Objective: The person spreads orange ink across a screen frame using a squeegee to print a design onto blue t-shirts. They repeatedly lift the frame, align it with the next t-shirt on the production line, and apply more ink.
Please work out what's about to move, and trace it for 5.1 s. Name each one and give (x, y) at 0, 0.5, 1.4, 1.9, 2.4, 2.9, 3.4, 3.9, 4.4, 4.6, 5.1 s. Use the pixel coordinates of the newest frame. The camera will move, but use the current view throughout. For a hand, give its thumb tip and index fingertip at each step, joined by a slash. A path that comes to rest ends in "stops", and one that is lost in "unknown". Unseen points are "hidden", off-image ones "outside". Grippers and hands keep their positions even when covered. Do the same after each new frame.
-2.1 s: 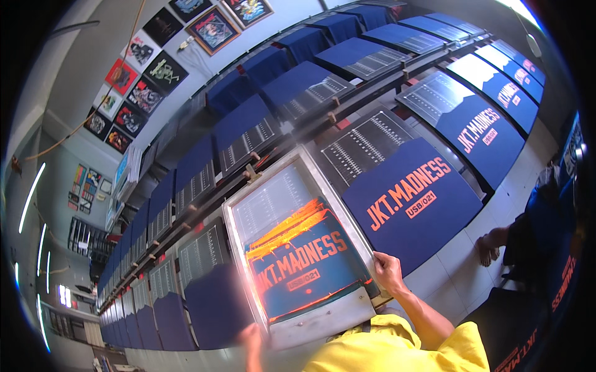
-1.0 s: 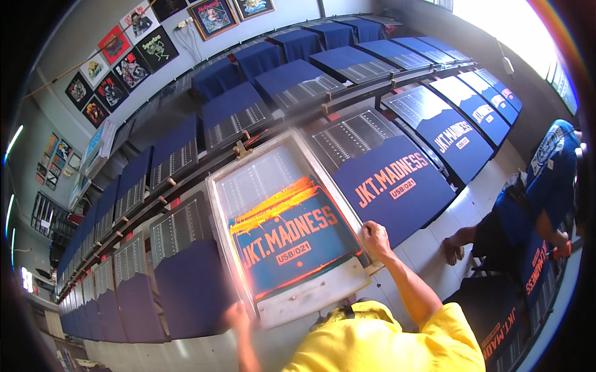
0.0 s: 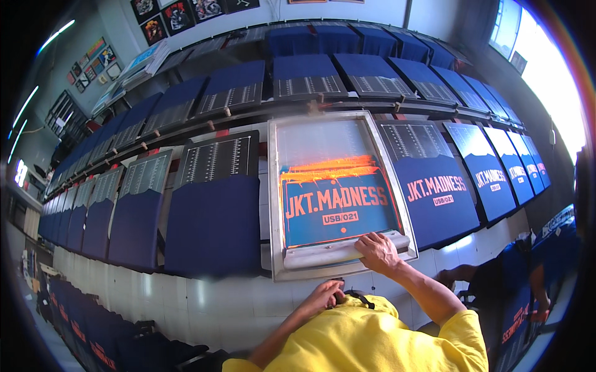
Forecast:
metal-handled squeegee: (343, 252) (338, 182) (334, 175) (343, 229) (345, 257) (345, 262) (346, 261) (344, 265) (343, 269) (343, 266) (344, 257)
left hand: (337, 283)/(343, 285) (342, 279)/(344, 292) (343, 281)/(342, 292) (342, 279)/(340, 292) (344, 280)/(341, 292) (343, 284)/(345, 290) (309, 286)/(315, 291) (266, 258)/(263, 256) (261, 259)/(259, 258) (263, 257)/(262, 259) (301, 295)/(306, 299)
right hand: (363, 255)/(360, 247) (354, 188)/(352, 178) (351, 178)/(347, 173) (359, 231)/(357, 225) (357, 271)/(357, 255) (355, 283)/(356, 262) (407, 237)/(409, 226) (408, 231)/(407, 229) (408, 233)/(407, 231) (409, 231)/(409, 229) (370, 266)/(358, 254)

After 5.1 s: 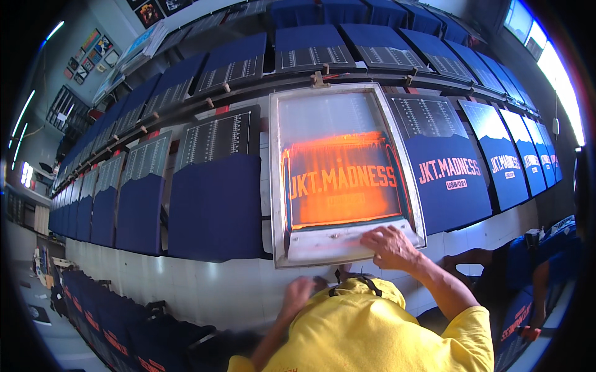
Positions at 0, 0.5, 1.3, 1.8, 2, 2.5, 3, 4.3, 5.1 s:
metal-handled squeegee: (349, 242) (351, 237) (347, 234) (349, 233) (348, 229) (341, 215) (335, 160) (353, 188) (344, 219)
left hand: (305, 278)/(310, 282) (325, 262)/(331, 272) (318, 265)/(316, 260) (295, 243)/(297, 236) (294, 242)/(299, 232) (289, 222)/(295, 214) (284, 164)/(291, 158) (300, 203)/(306, 193) (288, 230)/(295, 221)
right hand: (376, 252)/(365, 239) (372, 242)/(368, 232) (368, 237)/(362, 230) (397, 235)/(392, 222) (399, 234)/(395, 222) (394, 221)/(392, 211) (382, 162)/(380, 159) (399, 184)/(397, 177) (396, 219)/(394, 210)

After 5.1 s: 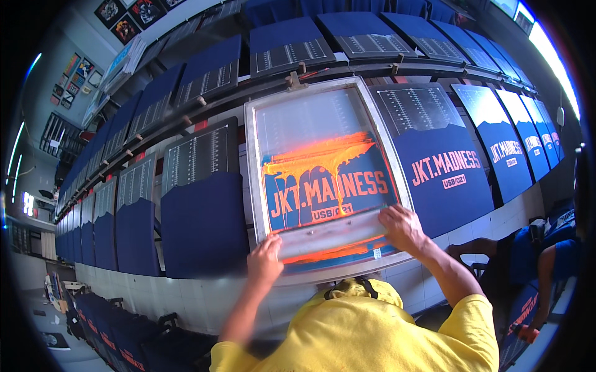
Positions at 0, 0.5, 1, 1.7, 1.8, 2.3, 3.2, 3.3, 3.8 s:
metal-handled squeegee: (331, 234) (327, 218) (320, 169) (346, 250) (346, 241) (332, 177) (339, 256) (338, 255) (328, 195)
left hand: (274, 250)/(280, 241) (272, 232)/(277, 222) (262, 181)/(270, 173) (290, 264)/(296, 252) (289, 258)/(296, 247) (280, 202)/(285, 192) (282, 270)/(289, 260) (283, 268)/(290, 259) (275, 210)/(280, 202)
right hand: (388, 228)/(384, 220) (383, 216)/(379, 209) (370, 163)/(368, 157) (402, 244)/(399, 235) (401, 235)/(397, 226) (381, 168)/(378, 162) (397, 252)/(391, 239) (396, 248)/(391, 237) (383, 188)/(380, 183)

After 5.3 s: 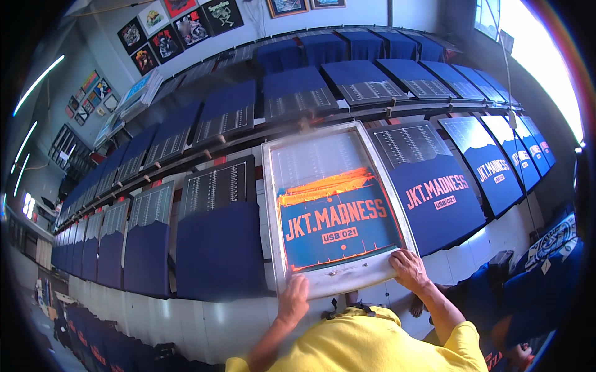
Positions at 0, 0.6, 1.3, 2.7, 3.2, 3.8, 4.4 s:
metal screen printing frame: (333, 205) (333, 205) (332, 206) (331, 209) (304, 209) (225, 238) (219, 232)
metal-handled squeegee: (348, 274) (348, 276) (349, 280) (350, 281) (320, 289) (238, 306) (230, 296)
left hand: (301, 293)/(306, 280) (308, 293)/(294, 269) (273, 273)/(272, 273) (272, 268)/(275, 272) (243, 270)/(245, 270) (182, 283)/(185, 290) (178, 275)/(181, 280)
right hand: (395, 274)/(392, 260) (401, 260)/(401, 250) (411, 234)/(409, 232) (412, 233)/(410, 230) (400, 240)/(398, 234) (309, 268)/(309, 262) (298, 262)/(299, 256)

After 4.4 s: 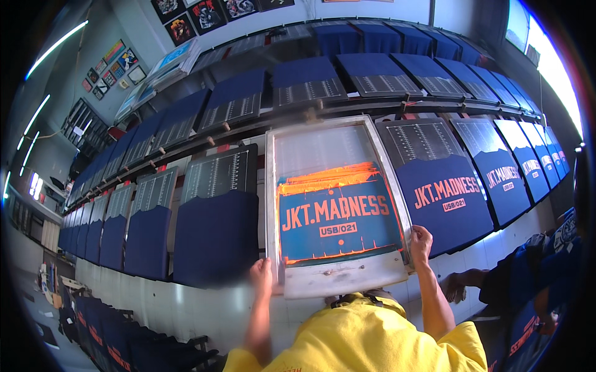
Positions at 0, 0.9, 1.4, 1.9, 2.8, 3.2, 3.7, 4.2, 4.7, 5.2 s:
metal-handled squeegee: (345, 276) (342, 278) (340, 277) (341, 277) (341, 262) (334, 203) (324, 178) (322, 186) (336, 242) (342, 197)
left hand: (267, 258)/(269, 265) (264, 259)/(264, 266) (264, 258)/(264, 268) (261, 262)/(259, 263) (341, 289)/(349, 293) (343, 291)/(347, 301) (343, 293)/(343, 304) stops
right hand: (414, 233)/(412, 227) (408, 232)/(407, 228) (404, 234)/(404, 230) (406, 234)/(407, 225) (360, 268)/(357, 258) (349, 208)/(350, 199) (338, 182)/(335, 174) (338, 189)/(336, 183) (351, 243)/(349, 236) (358, 200)/(357, 193)

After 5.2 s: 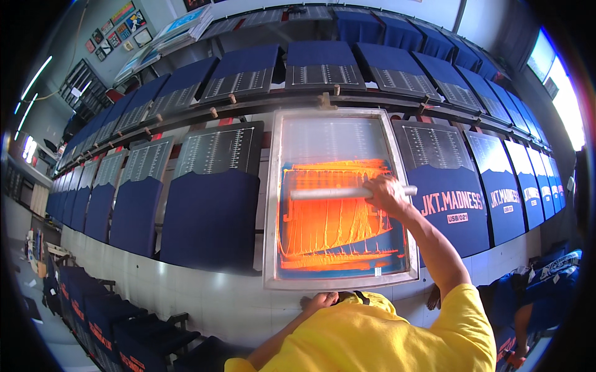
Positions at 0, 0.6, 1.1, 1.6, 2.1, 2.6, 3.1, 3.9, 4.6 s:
metal-handled squeegee: (351, 193) (347, 182) (349, 256) (346, 272) (345, 272) (345, 273) (343, 273) (344, 267) (346, 272)
left hand: (336, 292)/(334, 301) (334, 294)/(332, 303) (334, 291)/(332, 301) (335, 290)/(336, 295) (312, 303)/(316, 302) (260, 261)/(258, 259) (260, 262)/(256, 260) (293, 279)/(301, 261) (290, 279)/(299, 267)
right hand: (367, 198)/(367, 191) (360, 188)/(362, 181) (365, 262)/(363, 253) (353, 293)/(359, 273) (402, 252)/(408, 242) (411, 245)/(410, 241) (410, 245)/(409, 242) (400, 274)/(392, 257) (398, 274)/(398, 267)

